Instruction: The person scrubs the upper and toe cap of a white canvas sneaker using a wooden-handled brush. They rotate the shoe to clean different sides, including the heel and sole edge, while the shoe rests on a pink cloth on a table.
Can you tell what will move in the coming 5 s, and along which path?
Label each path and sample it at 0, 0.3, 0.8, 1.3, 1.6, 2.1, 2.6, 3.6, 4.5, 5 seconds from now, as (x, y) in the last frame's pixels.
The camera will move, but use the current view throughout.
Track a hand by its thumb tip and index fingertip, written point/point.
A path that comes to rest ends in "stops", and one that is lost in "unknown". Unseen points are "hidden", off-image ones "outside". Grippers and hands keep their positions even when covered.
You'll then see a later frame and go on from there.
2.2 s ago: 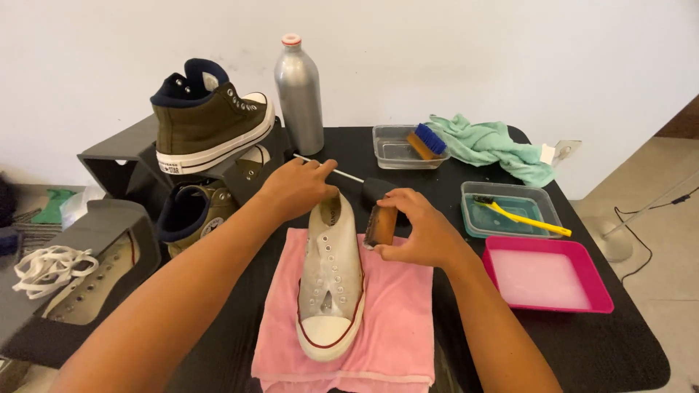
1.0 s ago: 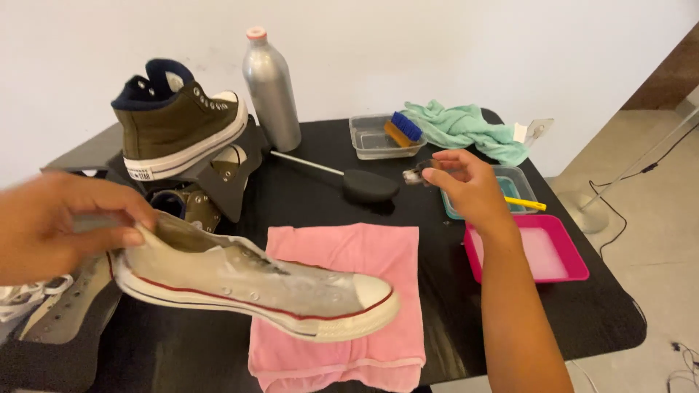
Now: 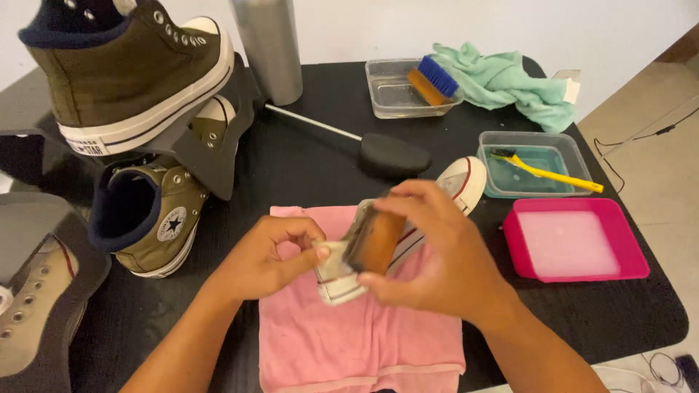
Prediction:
white canvas sneaker with red stripe: (402, 238) (382, 258) (374, 250) (384, 246) (384, 243) (381, 248) (389, 271) (387, 289) (369, 295) (369, 295)
wooden brush with dark bristles: (375, 239) (416, 212) (404, 223) (392, 236) (431, 211) (429, 212) (399, 246) (338, 250) (318, 286) hidden
left hand: (328, 252)/(325, 259) (328, 273)/(314, 279) (316, 260)/(304, 269) (316, 261)/(299, 272) (315, 260)/(299, 271) (318, 266)/(303, 276) (324, 281)/(321, 284) (311, 247)/(322, 235) (291, 218)/(298, 223) (282, 205)/(295, 213)
right hand: (365, 279)/(376, 204) (399, 240)/(416, 185) (386, 253)/(400, 192) (374, 274)/(383, 211) (408, 237)/(429, 183) (406, 238)/(426, 184) (381, 278)/(386, 223) (329, 291)/(320, 248) (335, 321)/(304, 294) (330, 292)/(256, 261)

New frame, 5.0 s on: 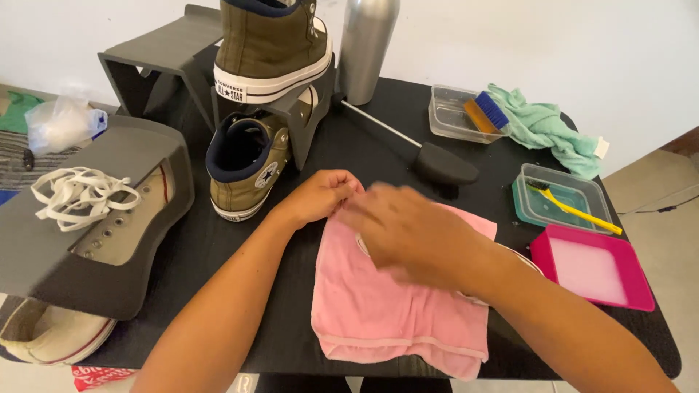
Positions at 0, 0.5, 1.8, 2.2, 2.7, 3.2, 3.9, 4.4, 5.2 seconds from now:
white canvas sneaker with red stripe: (448, 262) (448, 262) (448, 262) (448, 262) (448, 262) (448, 262) (464, 258) (463, 258) (469, 265)
wooden brush with dark bristles: hidden hidden (364, 221) (374, 198) (431, 216) (475, 248) (493, 193) (498, 198) (532, 198)
left hand: (352, 184)/(360, 194) (352, 182)/(361, 192) (355, 165)/(351, 192) (353, 170)/(344, 193) (357, 194)/(355, 206) (407, 233)/(394, 237) (384, 211)/(366, 232) (414, 234)/(382, 243) (431, 213)/(422, 219)
right hand: (396, 261)/(348, 217) (404, 271)/(354, 235) (378, 248)/(370, 217) (382, 231)/(366, 190) (433, 256)/(415, 209) (473, 290)/(470, 237) (488, 229)/(508, 178) (487, 229)/(513, 184) (512, 225)/(547, 184)

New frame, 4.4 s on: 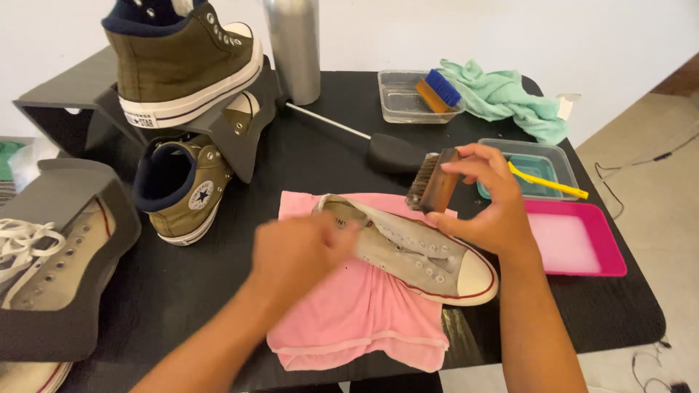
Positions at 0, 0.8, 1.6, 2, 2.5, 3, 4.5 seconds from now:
white canvas sneaker with red stripe: (406, 249) (413, 256) (309, 225) (239, 286) (291, 255) (322, 238) (309, 241)
wooden brush with dark bristles: (434, 182) (463, 178) (416, 219) (438, 196) (443, 293) (410, 170) (329, 248)
pink cloth: (358, 284) (358, 284) (342, 265) (353, 277) (364, 282) stops
left hand: (352, 233)/(324, 245) (367, 209)/(363, 215) (263, 135)/(254, 179) (209, 183)/(194, 222) (267, 204)/(259, 226) (321, 196)/(319, 209) (299, 195)/(291, 202)
right hand: (427, 216)/(445, 167) (448, 209)/(476, 162) (455, 212)/(415, 203) (463, 194)/(444, 184) (472, 289)/(440, 270) (393, 206)/(418, 148) (332, 289)/(314, 243)

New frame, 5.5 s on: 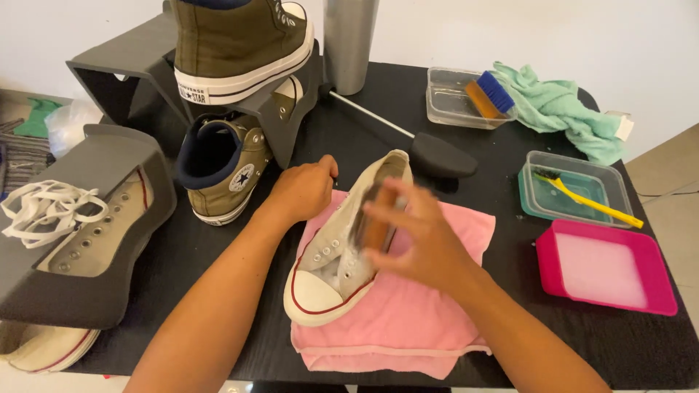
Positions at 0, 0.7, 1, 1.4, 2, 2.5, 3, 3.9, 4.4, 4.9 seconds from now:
wooden brush with dark bristles: (377, 218) (346, 253) (355, 232) (349, 234) (327, 243) (328, 245) (341, 249) (368, 222) (340, 250) (356, 228)
left hand: (328, 176)/(327, 178) (322, 179)/(332, 183) (322, 178)/(332, 184) (316, 189)/(332, 188) (325, 191)/(333, 188) (325, 190)/(332, 188) (339, 193)/(335, 188) (324, 185)/(335, 188) stops
right hand: (367, 259)/(364, 207) (336, 295)/(347, 223) (339, 261)/(360, 208) (332, 267)/(353, 208) (317, 280)/(331, 220) (320, 281)/(333, 225) (338, 286)/(339, 235) (356, 255)/(369, 203) (333, 293)/(331, 234) (347, 260)/(346, 213)

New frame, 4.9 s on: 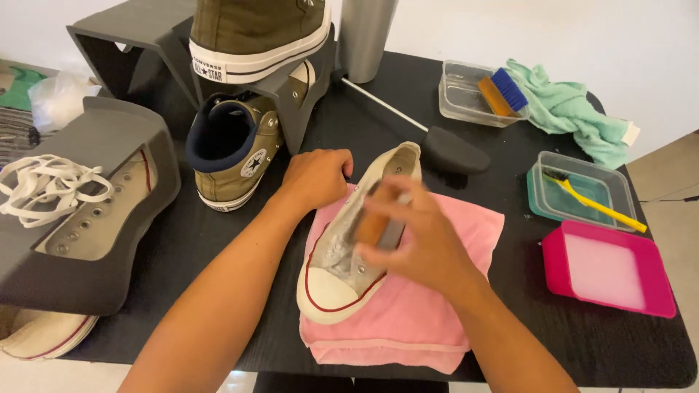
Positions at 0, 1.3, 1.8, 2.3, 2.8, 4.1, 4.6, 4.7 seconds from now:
wooden brush with dark bristles: (372, 222) (390, 205) (361, 232) (359, 225) (404, 206) (392, 221) stops
left hand: (335, 175)/(345, 179) (337, 178)/(347, 178) (337, 172)/(345, 177) (335, 166)/(343, 175) (337, 168)/(347, 175) (341, 182)/(343, 177) (348, 188)/(341, 179) (347, 188)/(341, 180)
right hand: (361, 254)/(363, 206) (377, 240)/(392, 179) (350, 277)/(357, 214) (350, 268)/(354, 211) (388, 236)/(401, 189) (377, 262)/(377, 206) stops

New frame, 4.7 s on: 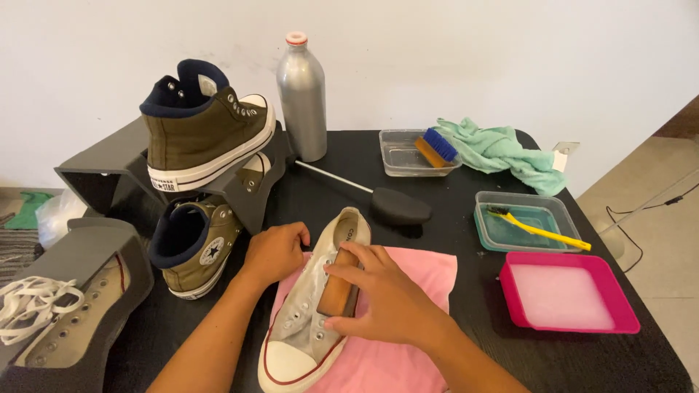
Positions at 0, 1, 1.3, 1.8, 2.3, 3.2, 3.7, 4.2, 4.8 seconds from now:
wooden brush with dark bristles: (339, 284) (340, 283) (354, 258) (346, 270) (351, 298) (357, 267) (343, 300) (362, 257) (387, 336)
left hand: (308, 252)/(302, 247) (309, 251)/(303, 243) (294, 241)/(306, 242) (296, 242)/(307, 243) (295, 241)/(306, 244) (296, 241)/(307, 243) (298, 245)/(305, 242) (296, 244)/(305, 244) (304, 248)/(304, 244)
right hand: (329, 325)/(324, 268) (333, 323)/(331, 266) (345, 298)/(345, 247) (340, 313)/(334, 259) (356, 343)/(332, 283) (362, 312)/(339, 256) (347, 349)/(331, 286) (362, 299)/(351, 245) (393, 352)/(347, 313)

